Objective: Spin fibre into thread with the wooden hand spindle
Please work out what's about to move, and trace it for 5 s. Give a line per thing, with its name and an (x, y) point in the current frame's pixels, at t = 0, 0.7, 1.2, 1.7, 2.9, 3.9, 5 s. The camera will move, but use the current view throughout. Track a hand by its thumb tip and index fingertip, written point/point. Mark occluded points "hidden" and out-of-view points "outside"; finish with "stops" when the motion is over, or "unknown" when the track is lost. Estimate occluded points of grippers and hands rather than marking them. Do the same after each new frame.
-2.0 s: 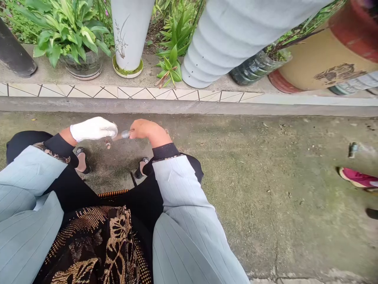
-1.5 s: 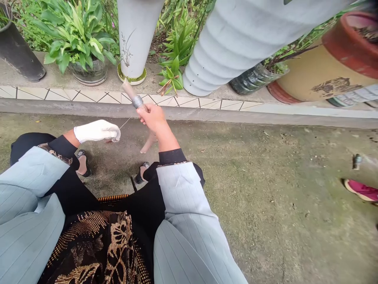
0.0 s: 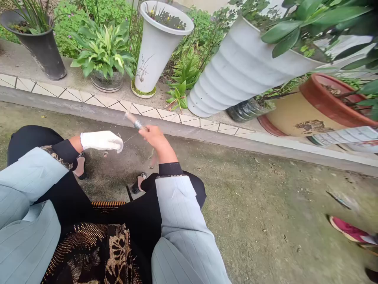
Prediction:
crooked wooden stick wound with grey thread: (145, 133) (141, 136) (131, 153) (135, 139) (154, 124) (149, 131) (128, 153)
slim reddish wooden hand spindle: hidden (107, 157) (108, 151) hidden (107, 149) (111, 157) hidden
right hand: (140, 132)/(141, 134) (136, 139)/(138, 140) (130, 159)/(131, 159) (131, 143)/(135, 143) (144, 119)/(142, 125) (145, 130)/(147, 131) (127, 158)/(128, 159)

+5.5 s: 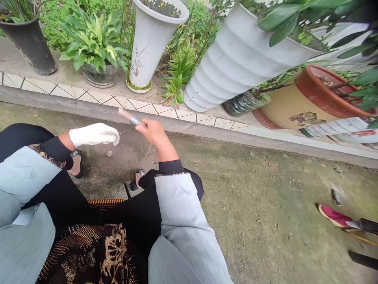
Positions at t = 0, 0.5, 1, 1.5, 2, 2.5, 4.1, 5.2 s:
crooked wooden stick wound with grey thread: (142, 126) (151, 117) (135, 133) (135, 133) (127, 148) (147, 126) (154, 125) (148, 126)
slim reddish wooden hand spindle: (109, 152) (99, 151) (108, 156) (99, 150) (110, 164) hidden hidden (109, 159)
right hand: (136, 127)/(139, 129) (145, 108)/(144, 115) (131, 137)/(134, 137) (127, 137)/(128, 138) (126, 152)/(129, 152) (141, 123)/(143, 127) (144, 122)/(146, 127) (141, 124)/(143, 127)

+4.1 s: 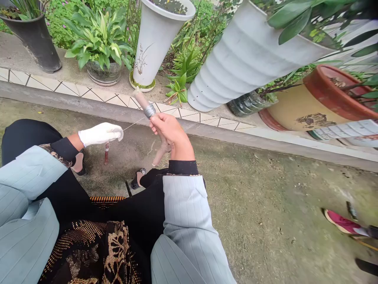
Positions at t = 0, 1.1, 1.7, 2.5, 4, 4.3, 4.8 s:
crooked wooden stick wound with grey thread: (157, 123) (150, 125) (146, 128) (143, 132) (131, 153) (161, 120) (133, 154)
slim reddish wooden hand spindle: hidden (112, 156) (105, 153) hidden (103, 151) (103, 152) (109, 163)
right hand: (147, 120)/(149, 126) (144, 123)/(146, 125) (139, 127)/(140, 130) (137, 134)/(139, 136) (131, 159)/(133, 159) (150, 114)/(150, 120) (134, 160)/(136, 161)

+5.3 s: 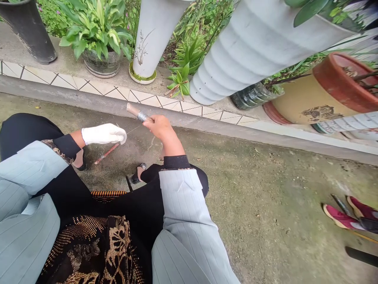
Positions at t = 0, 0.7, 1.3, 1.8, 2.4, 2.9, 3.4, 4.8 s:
crooked wooden stick wound with grey thread: (148, 122) (144, 126) (131, 145) (144, 126) (156, 116) (129, 154) (148, 125) (138, 119)
slim reddish wooden hand spindle: (107, 153) (112, 150) (117, 147) (106, 156) (112, 145) (109, 146) hidden (109, 142)
right hand: (143, 123)/(146, 124) (137, 128)/(138, 129) (130, 152)/(131, 151) (139, 129)/(141, 130) (148, 111)/(149, 117) (131, 158)/(133, 158) (143, 127)/(144, 126) (133, 115)/(129, 115)

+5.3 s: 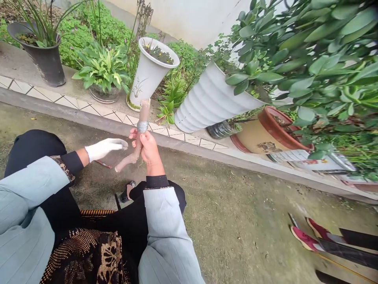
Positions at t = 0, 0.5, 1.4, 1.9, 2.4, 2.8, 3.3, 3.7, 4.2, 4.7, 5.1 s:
crooked wooden stick wound with grey thread: (141, 136) (145, 136) (152, 136) (150, 136) (148, 138) (133, 157) (135, 145) (130, 144) (131, 143) (126, 143) (129, 143)
left hand: (122, 146)/(126, 143) (125, 150)/(127, 152) (121, 149)/(122, 150) (119, 146)/(120, 144) (117, 144)/(118, 144) (116, 149)/(115, 151) (119, 146)/(120, 146) (118, 145)/(117, 147) (118, 142)/(117, 143) (116, 142)/(115, 144) (118, 144)/(120, 146)
right hand: (141, 134)/(136, 131) (145, 133)/(140, 130) (153, 131)/(147, 131) (151, 131)/(147, 131) (147, 131)/(144, 134) (132, 161)/(134, 160) (130, 147)/(127, 142) (126, 144)/(126, 142) (127, 143)/(126, 142) (122, 144)/(121, 136) (124, 141)/(123, 140)

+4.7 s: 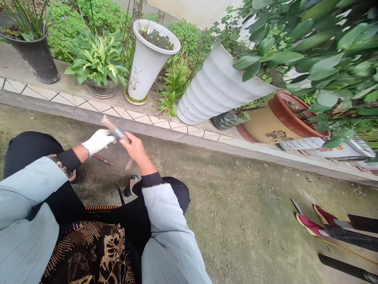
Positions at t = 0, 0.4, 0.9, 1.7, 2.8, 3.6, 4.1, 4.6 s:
crooked wooden stick wound with grey thread: (125, 140) (128, 140) (128, 142) (124, 142) (137, 143) (138, 132) (129, 159) (139, 146)
slim reddish wooden hand spindle: (103, 159) (103, 159) (107, 157) (101, 162) (101, 162) (101, 153) (102, 148) hidden
left hand: (115, 140)/(114, 142) (117, 142)/(119, 144) (115, 139)/(115, 138) (114, 144)/(114, 146) (116, 146)/(116, 148) (121, 147)/(119, 152) (118, 140)/(118, 143) unknown
right hand: (120, 141)/(119, 133) (123, 138)/(122, 137) (123, 139)/(122, 140) (119, 142)/(118, 137) (132, 143)/(132, 138) (135, 135)/(133, 134) (131, 164)/(123, 161) (137, 150)/(136, 150)

